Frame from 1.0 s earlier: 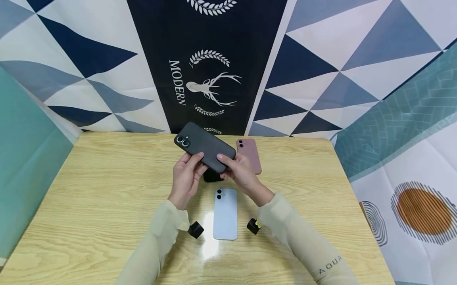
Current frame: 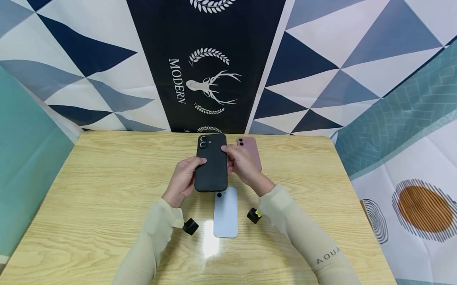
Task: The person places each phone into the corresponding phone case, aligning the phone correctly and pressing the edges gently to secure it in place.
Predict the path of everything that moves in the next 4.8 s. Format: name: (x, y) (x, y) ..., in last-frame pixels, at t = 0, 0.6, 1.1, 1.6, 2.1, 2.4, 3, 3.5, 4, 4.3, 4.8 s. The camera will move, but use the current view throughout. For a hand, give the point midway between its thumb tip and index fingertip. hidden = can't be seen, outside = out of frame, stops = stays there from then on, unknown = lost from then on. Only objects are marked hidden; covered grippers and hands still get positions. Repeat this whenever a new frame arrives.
phone in black case: (211, 162) (216, 150) (219, 146) (213, 147) (214, 148) (213, 147) (221, 150) (224, 149) stops
left hand: (213, 160) (206, 153) (212, 158) (200, 153) (199, 152) (199, 152) (206, 155) (208, 157) stops
right hand: (229, 151) (237, 145) (239, 143) (247, 156) (247, 158) (246, 158) (226, 167) (230, 164) (226, 164) stops

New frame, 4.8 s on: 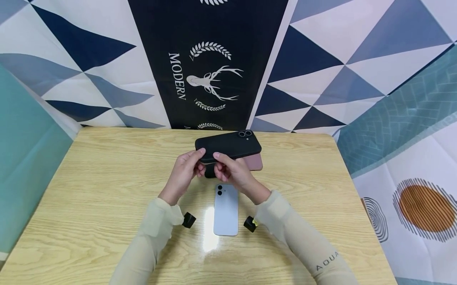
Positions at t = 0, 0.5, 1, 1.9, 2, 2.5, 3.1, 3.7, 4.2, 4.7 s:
phone in black case: (228, 146) (232, 146) (232, 145) (224, 148) (222, 150) (226, 153) (252, 150) (276, 150) (280, 153) (279, 156)
left hand: (211, 157) (218, 162) (220, 162) (217, 164) (213, 158) (205, 154) (185, 153) (175, 158) (169, 160) (171, 161)
right hand: (225, 162) (224, 165) (224, 166) (239, 146) (238, 148) (241, 148) (268, 147) (290, 146) (295, 148) (293, 151)

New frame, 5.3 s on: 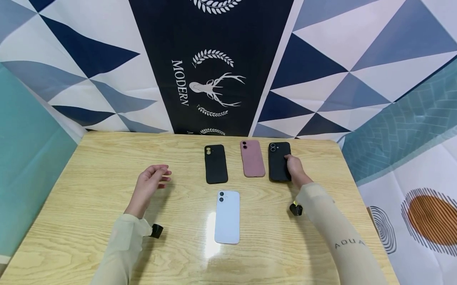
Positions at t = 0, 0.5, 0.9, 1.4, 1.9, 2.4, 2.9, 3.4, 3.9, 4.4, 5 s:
left hand: (173, 167) (175, 165) (177, 165) (179, 164) (178, 164) (178, 164) (180, 164) (182, 164) (191, 161) (202, 161) (212, 162)
right hand: (295, 156) (293, 156) (293, 155) (290, 157) (290, 161) (290, 162) (292, 161) (287, 165) (261, 178) (243, 192) (239, 198)

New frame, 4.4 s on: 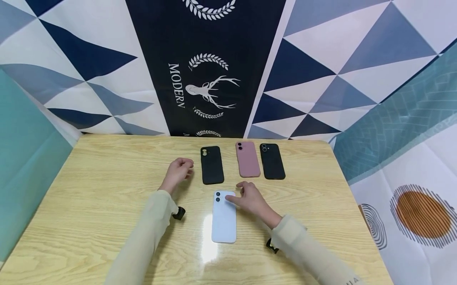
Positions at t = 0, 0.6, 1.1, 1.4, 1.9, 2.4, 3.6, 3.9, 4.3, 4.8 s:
black phone case: (212, 165) (212, 165) (212, 165) (212, 165) (212, 165) (208, 165) (205, 165) (205, 166) (203, 164) (201, 159)
pale blue phone: (224, 216) (224, 216) (223, 217) (224, 216) (224, 215) (224, 216) (223, 216) (224, 213) (228, 211) (232, 203)
left hand: (199, 162) (208, 162) (214, 165) (219, 163) (220, 165) (216, 165) (208, 165) (206, 164) (205, 161) (200, 158)
right hand: (239, 191) (235, 197) (234, 198) (233, 199) (233, 202) (233, 203) (231, 198) (231, 200) (236, 194) (241, 187)

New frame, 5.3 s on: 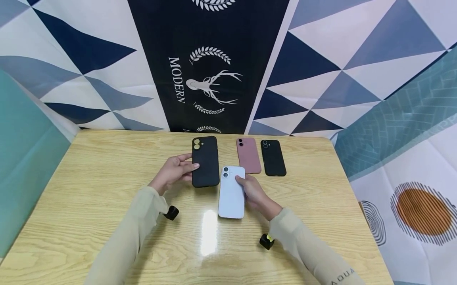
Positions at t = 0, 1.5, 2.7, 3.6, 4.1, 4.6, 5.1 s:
black phone case: (206, 162) (214, 176) (219, 175) (222, 176) stops
pale blue phone: (231, 192) (229, 178) (227, 177) stops
left hand: (203, 160) (214, 172) (219, 172) (222, 174) stops
right hand: (242, 176) (238, 161) (236, 153) (238, 153) (237, 153) (231, 159) (229, 165)

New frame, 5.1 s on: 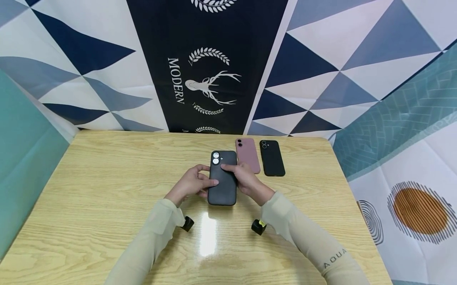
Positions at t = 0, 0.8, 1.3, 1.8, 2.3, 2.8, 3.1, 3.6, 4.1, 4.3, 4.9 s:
black phone case: (223, 178) (226, 192) (225, 195) (216, 173) (209, 160) (210, 158) (210, 157) (212, 156) stops
pale blue phone: (223, 178) (226, 192) (225, 195) (216, 173) (209, 160) (210, 158) (210, 157) (212, 156) stops
left hand: (222, 177) (219, 171) (218, 176) (204, 162) (194, 156) (194, 155) (195, 155) stops
right hand: (228, 165) (222, 181) (222, 184) (233, 170) (235, 177) (239, 171) (241, 170) (245, 168) (242, 168) stops

